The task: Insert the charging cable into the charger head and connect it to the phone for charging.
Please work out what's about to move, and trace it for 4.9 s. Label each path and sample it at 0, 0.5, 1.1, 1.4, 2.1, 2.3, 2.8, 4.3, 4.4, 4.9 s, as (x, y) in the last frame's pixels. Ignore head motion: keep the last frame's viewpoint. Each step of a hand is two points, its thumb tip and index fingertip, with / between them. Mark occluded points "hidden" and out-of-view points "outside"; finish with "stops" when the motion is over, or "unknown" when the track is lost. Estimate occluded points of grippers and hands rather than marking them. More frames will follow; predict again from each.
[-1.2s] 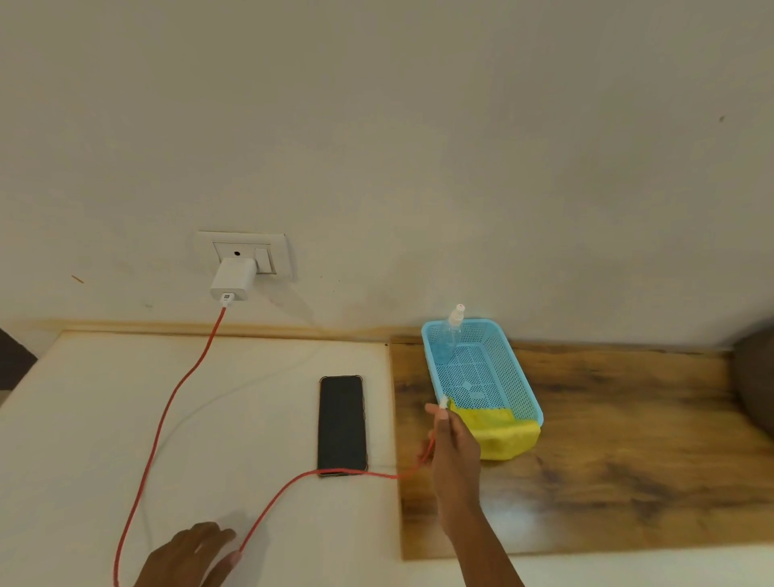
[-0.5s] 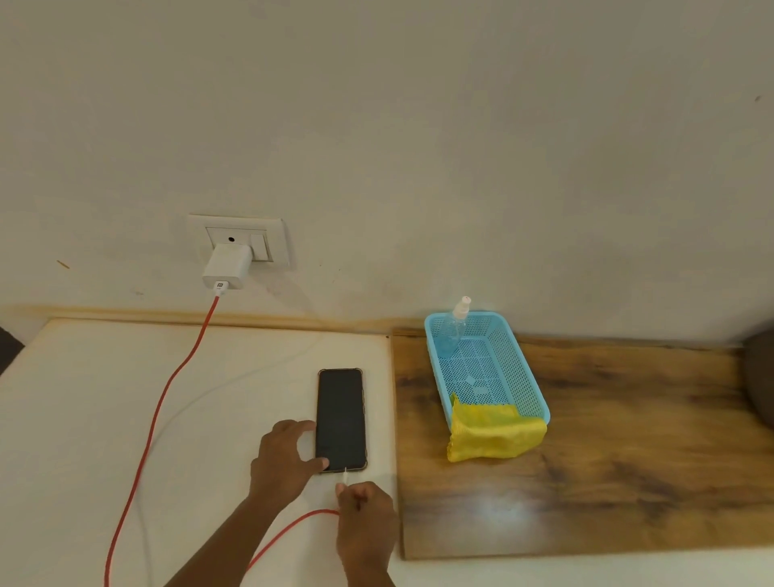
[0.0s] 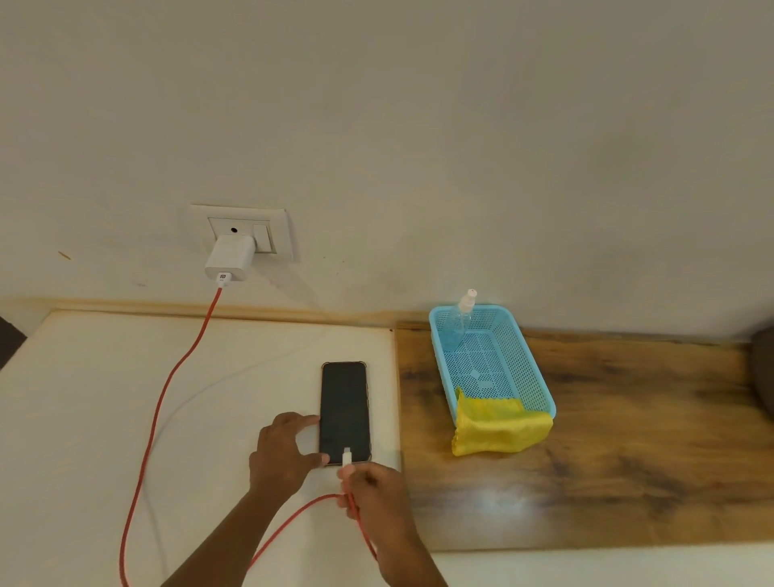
red charging cable: (300, 511) (295, 517) (296, 514) (297, 517) (297, 518) (298, 517) (293, 520) (293, 520) (291, 520) (233, 567)
left hand: (325, 445)/(308, 414) (327, 445)/(310, 413) (328, 446)/(309, 417) (329, 447)/(311, 418) (328, 448)/(312, 419) (328, 451)/(311, 419) (329, 453)/(310, 415) (309, 332)/(273, 271) (317, 362)/(277, 306) (333, 523)/(312, 482)
right hand: (352, 460)/(342, 471) (374, 474)/(384, 453) (349, 479)/(356, 476) (346, 475)/(355, 478) (346, 471)/(353, 471) (345, 466)/(353, 467) (341, 462)/(356, 467) (337, 466)/(356, 472) (337, 466)/(360, 470) (343, 479)/(365, 482)

